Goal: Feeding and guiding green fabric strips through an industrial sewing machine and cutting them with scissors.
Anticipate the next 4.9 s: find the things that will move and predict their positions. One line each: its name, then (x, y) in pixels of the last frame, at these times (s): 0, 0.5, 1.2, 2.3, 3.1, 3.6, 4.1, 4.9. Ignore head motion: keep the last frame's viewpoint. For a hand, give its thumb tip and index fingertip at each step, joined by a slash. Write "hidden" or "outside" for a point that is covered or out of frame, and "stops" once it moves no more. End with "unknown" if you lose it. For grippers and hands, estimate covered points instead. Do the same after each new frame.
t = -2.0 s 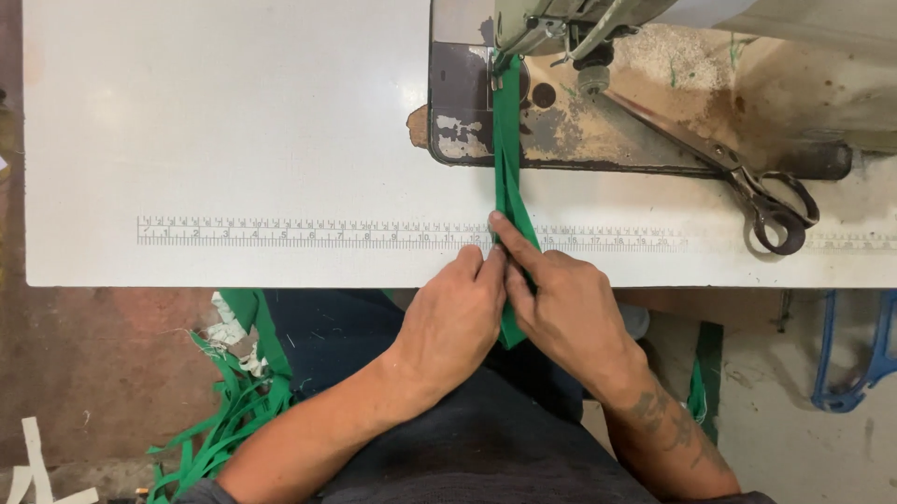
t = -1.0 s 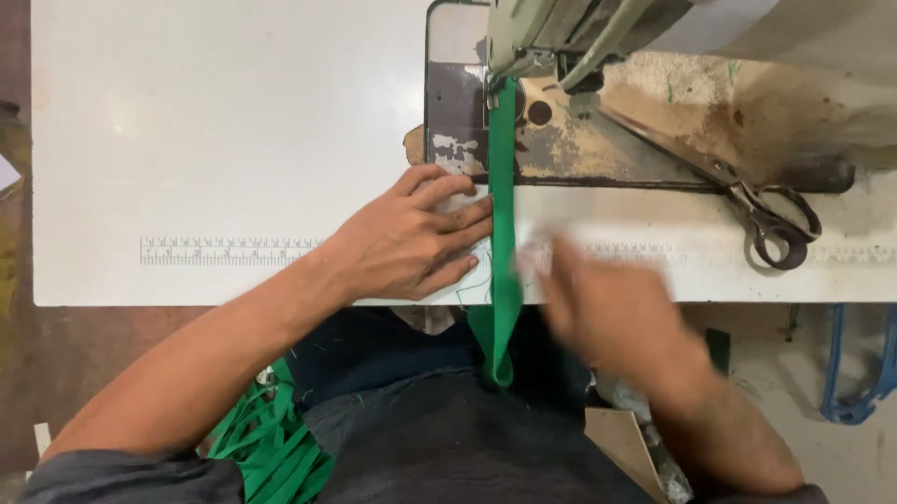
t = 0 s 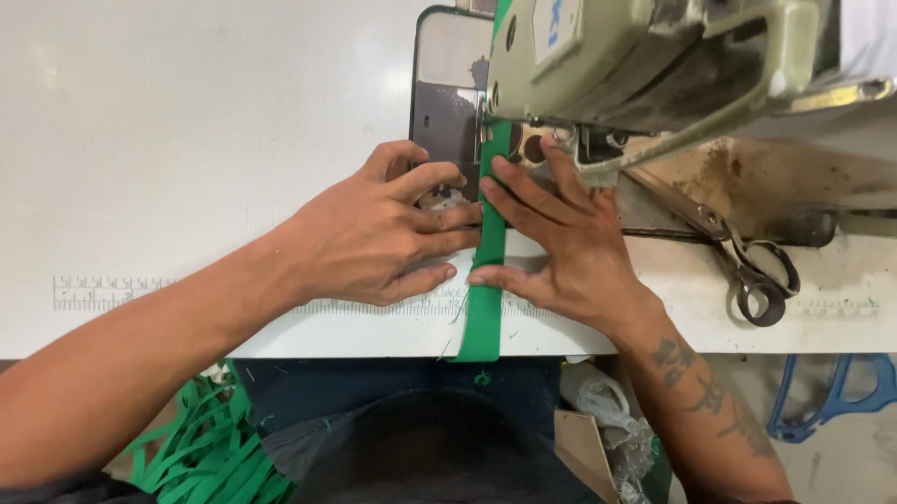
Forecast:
long green fabric strip: (492, 231) (488, 238) (494, 283) (485, 258) (489, 269) (487, 253) stops
left hand: (453, 274)/(475, 235) (456, 242)/(476, 208) (480, 348)/(464, 310) (470, 351)/(471, 324) (455, 319)/(478, 289) (454, 334)/(483, 290) (452, 341)/(476, 295) (449, 346)/(471, 307)
right hand: (474, 276)/(486, 187) (425, 364)/(480, 329) (513, 353)/(534, 315) (489, 366)/(470, 319) (490, 377)/(463, 311) (489, 292)/(499, 219) (473, 312)/(482, 223) (470, 311)/(480, 230)

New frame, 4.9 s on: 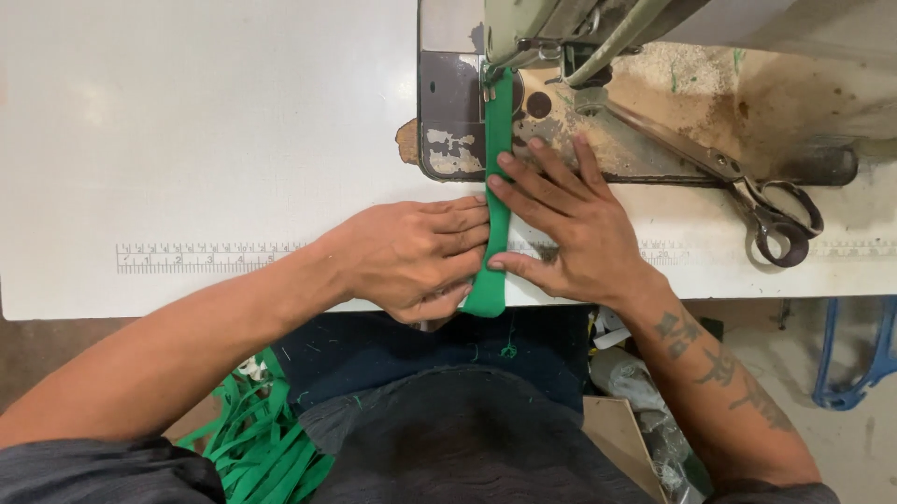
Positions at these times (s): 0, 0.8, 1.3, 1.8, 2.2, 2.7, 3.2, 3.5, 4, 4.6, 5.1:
long green fabric strip: (498, 199) (499, 176) (499, 165) (508, 216) (504, 203) (505, 157) (506, 220) (502, 206) (504, 191) (504, 152) (507, 191)
left hand: (468, 290)/(487, 253) (468, 217)/(476, 192) (539, 286)/(515, 277) (499, 276)/(480, 240) (496, 288)/(497, 272) (486, 259)/(491, 232) (482, 271)/(500, 226) (483, 278)/(498, 233) (474, 272)/(491, 231) (486, 207)/(491, 168) (539, 361)/(522, 344)
right hand: (487, 261)/(491, 178) (493, 206)/(494, 123) (587, 206)/(586, 186) (536, 287)/(571, 249) (525, 301)/(497, 246) (506, 304)/(490, 238) (536, 252)/(543, 188) (501, 237)/(500, 170) (499, 253)/(496, 179) (506, 180)/(492, 118) (518, 282)/(543, 224)

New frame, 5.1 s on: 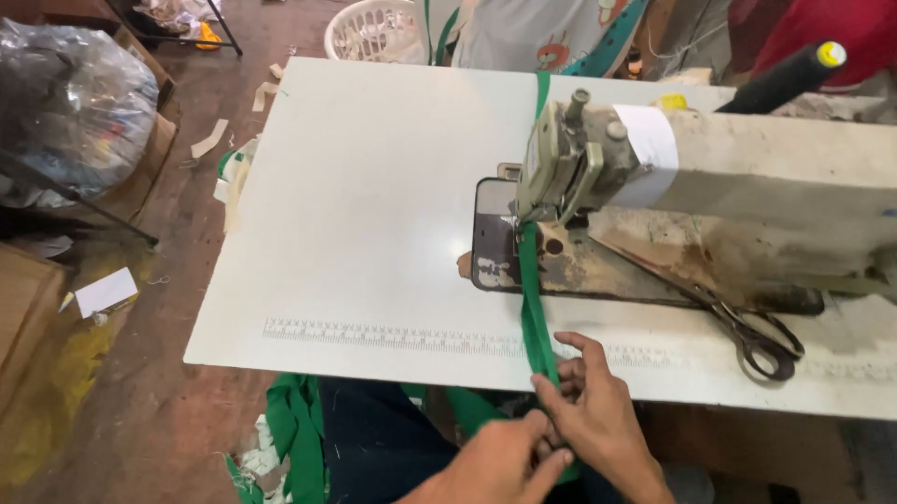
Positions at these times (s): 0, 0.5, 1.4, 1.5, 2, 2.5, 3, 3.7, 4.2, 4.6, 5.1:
long green fabric strip: (533, 308) (534, 329) (530, 329) (529, 328) (528, 307) (529, 298) (528, 279) (534, 341) stops
left hand: (563, 448)/(549, 436) (527, 384)/(523, 366) (513, 371)/(528, 333) (513, 372)/(527, 333) (508, 376)/(522, 340) (506, 325)/(523, 298) (546, 359)/(520, 310) (524, 391)/(516, 373) (525, 407)/(525, 395) (513, 417)/(517, 402) (516, 353)/(527, 321)
right hand: (543, 380)/(562, 336) (551, 390)/(540, 348) (547, 372)/(554, 313) (538, 347)/(546, 286) (515, 366)/(523, 299) (520, 319)/(523, 260) (542, 304)/(550, 265) (554, 386)/(564, 348) (539, 409)/(515, 360) (531, 413)/(517, 363) (524, 413)/(523, 355)

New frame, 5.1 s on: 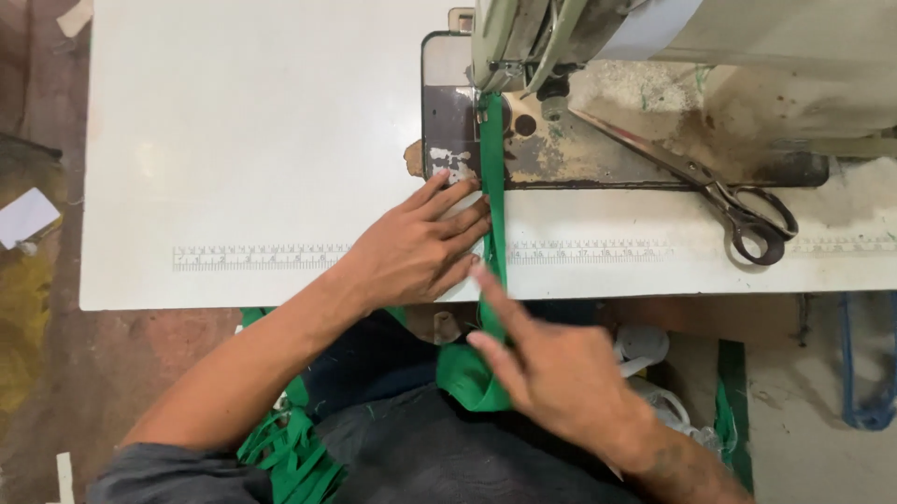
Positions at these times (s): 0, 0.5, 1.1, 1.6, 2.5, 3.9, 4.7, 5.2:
long green fabric strip: (496, 241) (496, 240) (494, 203) (498, 168) (500, 236) (497, 233) (496, 193) (496, 192)
left hand: (480, 261)/(492, 222) (473, 279)/(490, 240) (467, 239)/(486, 206) (514, 261)/(495, 183) (499, 303)/(492, 283) (477, 276)/(495, 220) (464, 226)/(486, 193) (527, 310)/(495, 280)
right hand: (490, 328)/(488, 263) (486, 251)/(486, 185) (478, 228)/(479, 156) (501, 185)/(506, 123) (522, 306)/(505, 255) (491, 253)/(494, 180) (493, 213)/(486, 144) (531, 230)/(546, 172)

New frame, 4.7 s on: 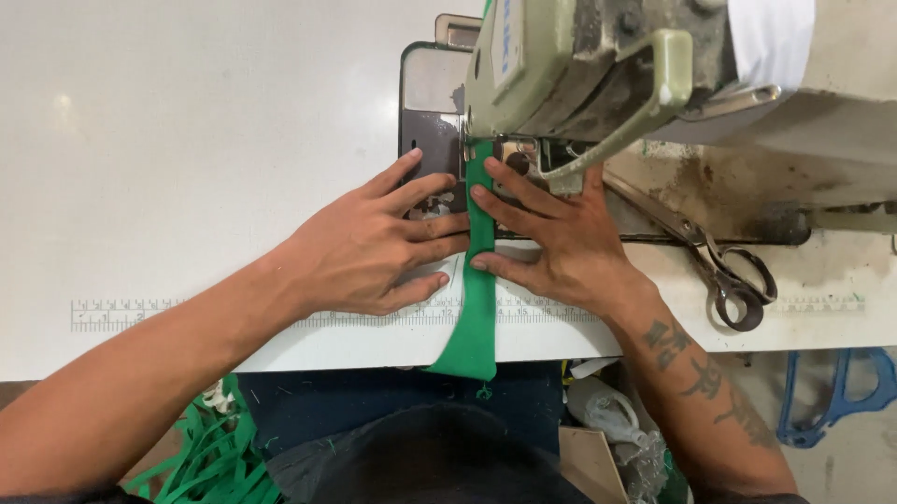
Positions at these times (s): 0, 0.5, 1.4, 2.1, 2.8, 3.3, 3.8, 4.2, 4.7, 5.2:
long green fabric strip: (482, 245) (483, 247) (485, 298) (489, 326) (484, 325) (484, 281) (490, 251) (480, 250) (483, 312) (481, 291)
left hand: (445, 284)/(470, 242) (510, 382)/(475, 340) (467, 365)/(473, 338) (459, 326)/(479, 280) (457, 345)/(482, 285) (451, 322)/(473, 271) (450, 266)/(478, 229) (487, 326)/(465, 288) (471, 392)/(455, 352) (472, 401)/(469, 377)
right hand: (476, 260)/(475, 192) (519, 296)/(540, 230) (493, 384)/(464, 317) (513, 381)/(513, 292) (466, 303)/(482, 226) (461, 293)/(476, 216) (479, 264)/(499, 192) (509, 333)/(527, 302) (505, 379)/(515, 335) (486, 377)/(463, 323)

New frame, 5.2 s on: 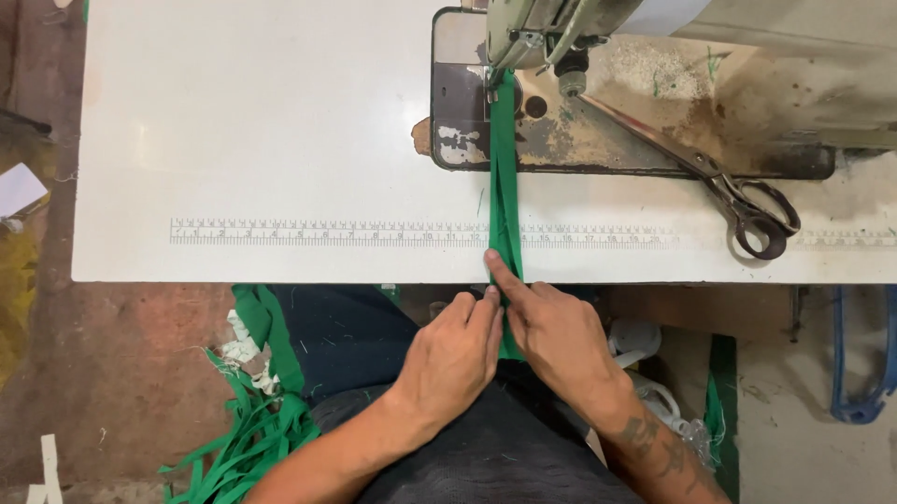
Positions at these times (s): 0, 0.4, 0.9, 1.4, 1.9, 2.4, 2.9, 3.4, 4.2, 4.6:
long green fabric strip: (505, 221) (504, 218) (503, 219) (503, 209) (503, 177) stops
left hand: (499, 316)/(496, 296) (483, 260)/(501, 219) (482, 270)/(500, 221) (481, 267)/(495, 217) (476, 206)/(491, 169) (484, 204)/(474, 167) (493, 268)/(495, 254) (495, 285)/(496, 255) (475, 260)/(492, 220) (485, 274)/(503, 238)
right hand: (513, 307)/(489, 254) (516, 319)/(488, 264) (490, 242)/(499, 165) (483, 247)/(493, 170) (491, 192)/(494, 119) (522, 239)/(538, 229) (513, 250)/(523, 233) stops

